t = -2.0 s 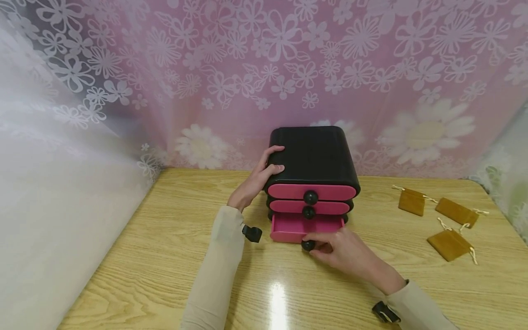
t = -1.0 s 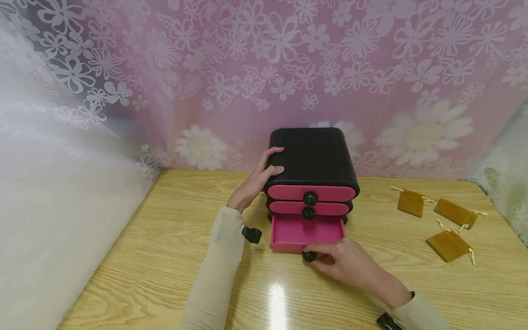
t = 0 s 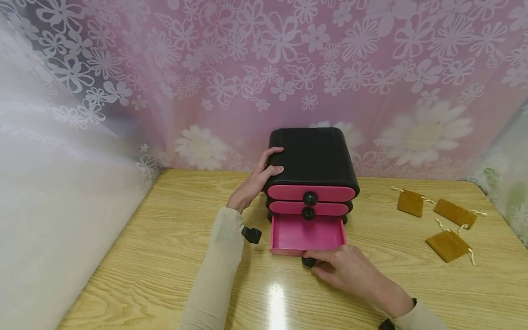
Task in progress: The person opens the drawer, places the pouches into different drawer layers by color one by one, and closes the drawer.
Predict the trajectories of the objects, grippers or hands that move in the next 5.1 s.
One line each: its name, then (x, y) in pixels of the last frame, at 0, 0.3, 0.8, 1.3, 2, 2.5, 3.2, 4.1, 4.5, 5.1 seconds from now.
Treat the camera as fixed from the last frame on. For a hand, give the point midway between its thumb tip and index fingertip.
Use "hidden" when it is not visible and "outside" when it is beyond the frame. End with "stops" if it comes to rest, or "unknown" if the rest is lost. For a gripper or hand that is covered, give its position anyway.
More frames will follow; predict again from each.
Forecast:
right hand: (315, 263) (315, 264) (320, 264) (346, 254) (387, 237) (410, 232) (432, 230) (443, 242) (443, 243) (444, 248)

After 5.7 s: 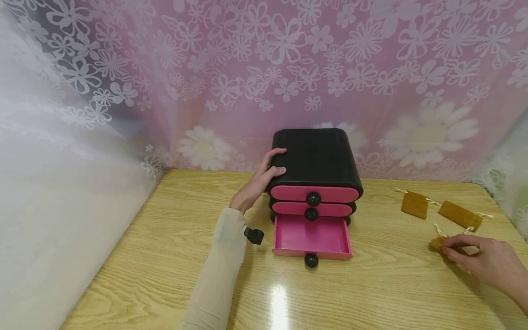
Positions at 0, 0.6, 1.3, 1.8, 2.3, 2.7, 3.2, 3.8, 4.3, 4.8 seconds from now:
mustard drawstring pouch: (442, 247) (436, 241) (429, 238) (417, 237) (406, 236) (397, 235) (386, 234) (371, 236) (356, 237) (343, 238)
right hand: (448, 250) (444, 246) (436, 243) (426, 241) (416, 242) (408, 243) (395, 242) (379, 243) (369, 246) (356, 245)

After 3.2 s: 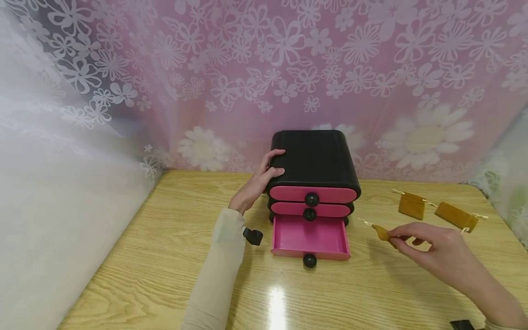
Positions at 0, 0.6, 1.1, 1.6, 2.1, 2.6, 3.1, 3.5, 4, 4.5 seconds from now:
mustard drawstring pouch: (384, 234) (369, 235) (354, 236) (341, 237) (331, 235) (322, 233) (317, 233) (316, 232) (316, 238) (317, 238)
right hand: (392, 242) (376, 243) (367, 245) (355, 245) (343, 242) (335, 239) (328, 239) (327, 238) (327, 238) (331, 236)

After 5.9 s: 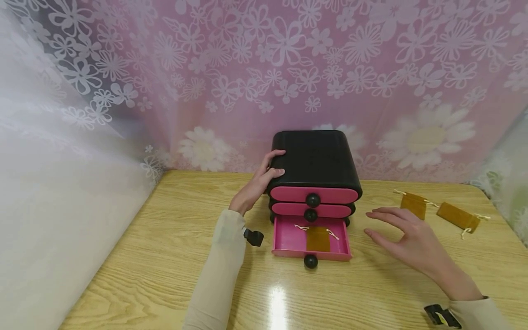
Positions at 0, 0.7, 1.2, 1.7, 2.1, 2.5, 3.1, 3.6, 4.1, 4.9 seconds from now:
mustard drawstring pouch: (413, 204) (413, 204) (413, 204) (413, 204) (413, 204) (414, 205) (410, 205) (408, 212) stops
right hand: (373, 226) (397, 216) (409, 207) (412, 203) (417, 201) (419, 202) (417, 206) (414, 212) stops

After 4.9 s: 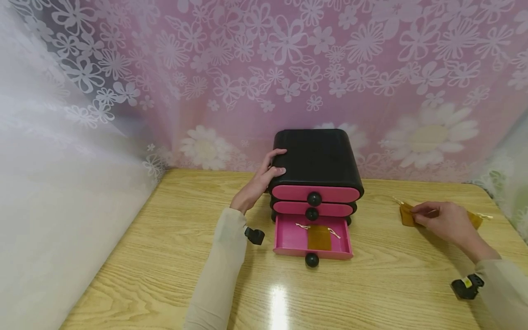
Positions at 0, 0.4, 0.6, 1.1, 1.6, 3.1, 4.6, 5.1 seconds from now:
mustard drawstring pouch: (408, 214) (407, 216) (406, 216) (405, 218) (396, 221) (369, 232) (339, 232) (331, 232)
right hand: (416, 215) (416, 215) (417, 216) (417, 219) (405, 223) (378, 236) (348, 234) (341, 233)

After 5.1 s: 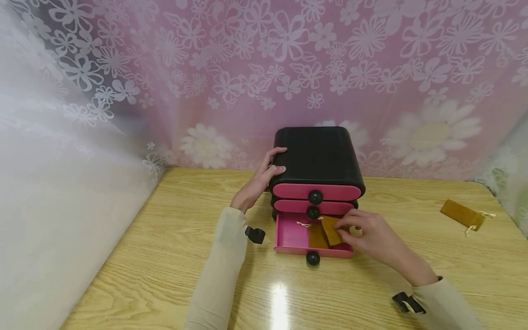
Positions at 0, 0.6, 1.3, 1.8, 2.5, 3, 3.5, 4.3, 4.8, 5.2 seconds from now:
mustard drawstring pouch: (332, 231) (325, 231) (321, 232) stops
right hand: (342, 232) (334, 233) (330, 233) (330, 232) (334, 231) (346, 231) (365, 231) (398, 230) (416, 222) (429, 212)

